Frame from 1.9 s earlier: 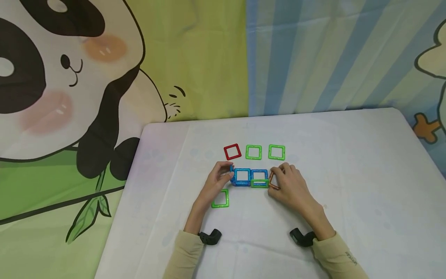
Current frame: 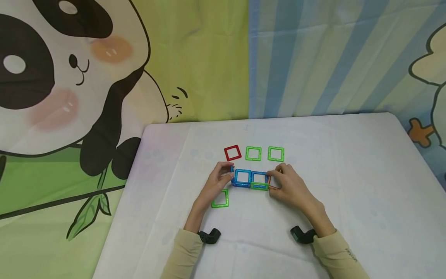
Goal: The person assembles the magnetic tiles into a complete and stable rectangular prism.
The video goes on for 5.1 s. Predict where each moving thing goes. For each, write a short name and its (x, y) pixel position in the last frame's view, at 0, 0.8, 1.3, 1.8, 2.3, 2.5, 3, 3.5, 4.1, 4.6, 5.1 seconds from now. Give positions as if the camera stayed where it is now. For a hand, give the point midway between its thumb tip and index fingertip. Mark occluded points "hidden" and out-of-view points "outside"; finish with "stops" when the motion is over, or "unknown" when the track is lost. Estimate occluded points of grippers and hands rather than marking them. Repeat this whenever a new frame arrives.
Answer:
orange square magnetic tile: (272, 181) (271, 177) (271, 177) (269, 177) (270, 177) (270, 181) (266, 192) (250, 202) stops
right hand: (268, 182) (270, 176) (269, 177) (267, 176) (265, 178) (266, 182) (268, 195) (260, 203) (273, 159) (269, 154) (273, 154)

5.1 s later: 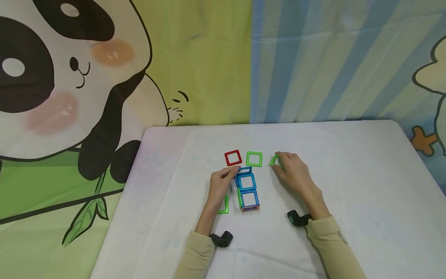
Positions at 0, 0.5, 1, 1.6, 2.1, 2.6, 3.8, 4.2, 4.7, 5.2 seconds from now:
green square magnetic tile: (278, 161) (275, 163) (270, 169) (264, 173) (259, 176) (255, 177) stops
right hand: (274, 160) (270, 160) (265, 166) (260, 172) (257, 177) (252, 179) (253, 176) (257, 170) (253, 163) (249, 160)

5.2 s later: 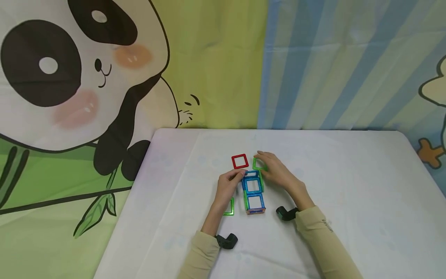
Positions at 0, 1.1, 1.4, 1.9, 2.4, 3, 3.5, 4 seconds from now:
green square magnetic tile: (260, 163) (268, 173) (270, 177) (269, 188) (268, 195) (264, 197) stops
right hand: (256, 164) (266, 169) (268, 174) (268, 186) (268, 193) (265, 197) stops

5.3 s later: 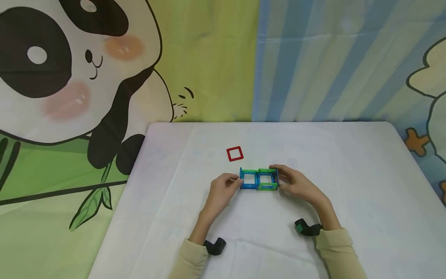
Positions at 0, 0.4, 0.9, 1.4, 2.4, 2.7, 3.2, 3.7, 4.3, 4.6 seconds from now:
green square magnetic tile: hidden (224, 194) (219, 195) (220, 195) (255, 182) (262, 177) (270, 175) stops
left hand: (240, 180) (228, 191) (216, 198) (216, 196) (254, 185) (261, 179) (270, 177) (267, 171) (237, 154) (234, 156)

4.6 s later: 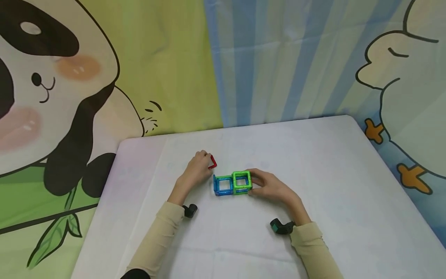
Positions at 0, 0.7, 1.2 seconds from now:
red square magnetic tile: (210, 162) (219, 177) (225, 181)
left hand: (208, 163) (221, 179) (227, 183)

